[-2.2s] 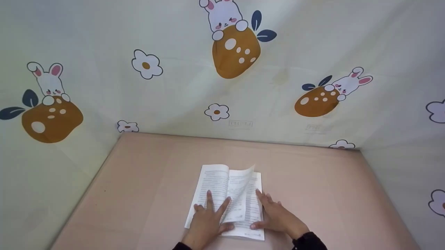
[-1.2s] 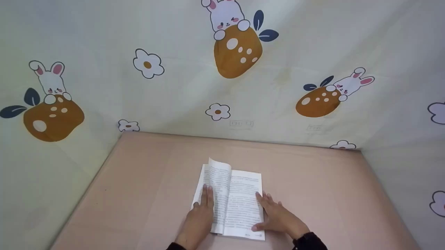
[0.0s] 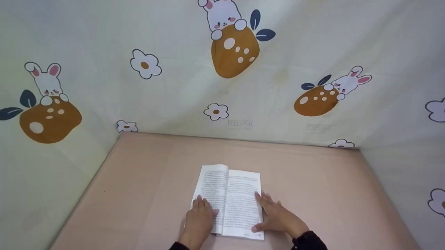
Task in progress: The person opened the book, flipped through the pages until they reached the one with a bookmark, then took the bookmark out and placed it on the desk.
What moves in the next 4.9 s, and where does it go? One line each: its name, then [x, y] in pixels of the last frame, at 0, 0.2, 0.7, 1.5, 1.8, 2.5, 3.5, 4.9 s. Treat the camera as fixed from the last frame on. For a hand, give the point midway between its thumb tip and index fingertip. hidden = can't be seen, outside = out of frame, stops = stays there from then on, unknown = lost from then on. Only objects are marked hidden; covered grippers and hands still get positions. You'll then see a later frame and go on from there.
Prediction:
left hand: [208, 208] [211, 210] [220, 211] [229, 217] [231, 220] [231, 222] [228, 221] [204, 211]

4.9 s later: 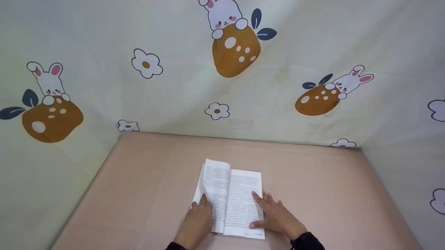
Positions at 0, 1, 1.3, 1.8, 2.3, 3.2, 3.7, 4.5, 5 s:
left hand: [205, 210] [213, 210] [215, 210] [225, 213] [226, 216] [228, 219] [231, 218] [230, 214] [217, 197]

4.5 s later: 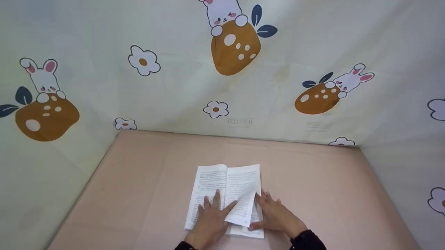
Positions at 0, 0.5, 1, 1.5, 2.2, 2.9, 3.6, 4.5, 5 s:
left hand: [229, 214] [216, 196] [204, 207] [204, 204] [213, 207] [222, 209] [238, 222] [228, 208] [212, 208]

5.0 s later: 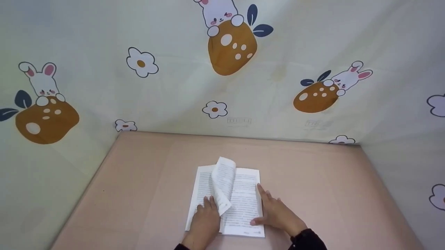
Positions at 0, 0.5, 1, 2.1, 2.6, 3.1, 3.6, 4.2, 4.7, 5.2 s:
left hand: [212, 208] [205, 209] [214, 211] [225, 216] [227, 217] [227, 218] [228, 218] [227, 211] [223, 208] [216, 208]
right hand: [252, 206] [252, 206] [248, 212] [250, 216] [251, 216] [251, 216] [247, 213] [250, 201] [250, 208] unknown

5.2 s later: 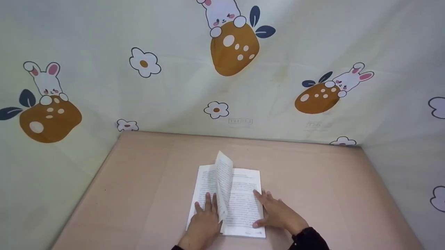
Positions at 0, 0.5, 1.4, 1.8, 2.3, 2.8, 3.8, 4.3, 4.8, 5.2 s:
left hand: [217, 208] [210, 209] [208, 210] [216, 213] [230, 211] [237, 216] [239, 220] [233, 215] [225, 209] [213, 209]

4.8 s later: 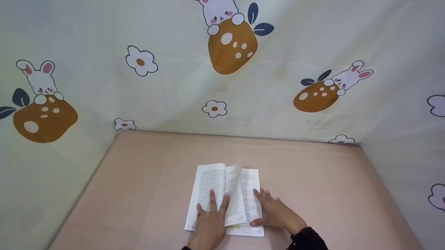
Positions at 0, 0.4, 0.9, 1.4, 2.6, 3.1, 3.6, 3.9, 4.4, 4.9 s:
orange and yellow bookmark: [236, 226] [236, 226] [236, 226] [236, 226] [236, 226] [229, 202] [226, 202] [230, 202] [241, 203] [256, 203]
left hand: [224, 208] [212, 209] [201, 212] [210, 207] [203, 208] [206, 201] stops

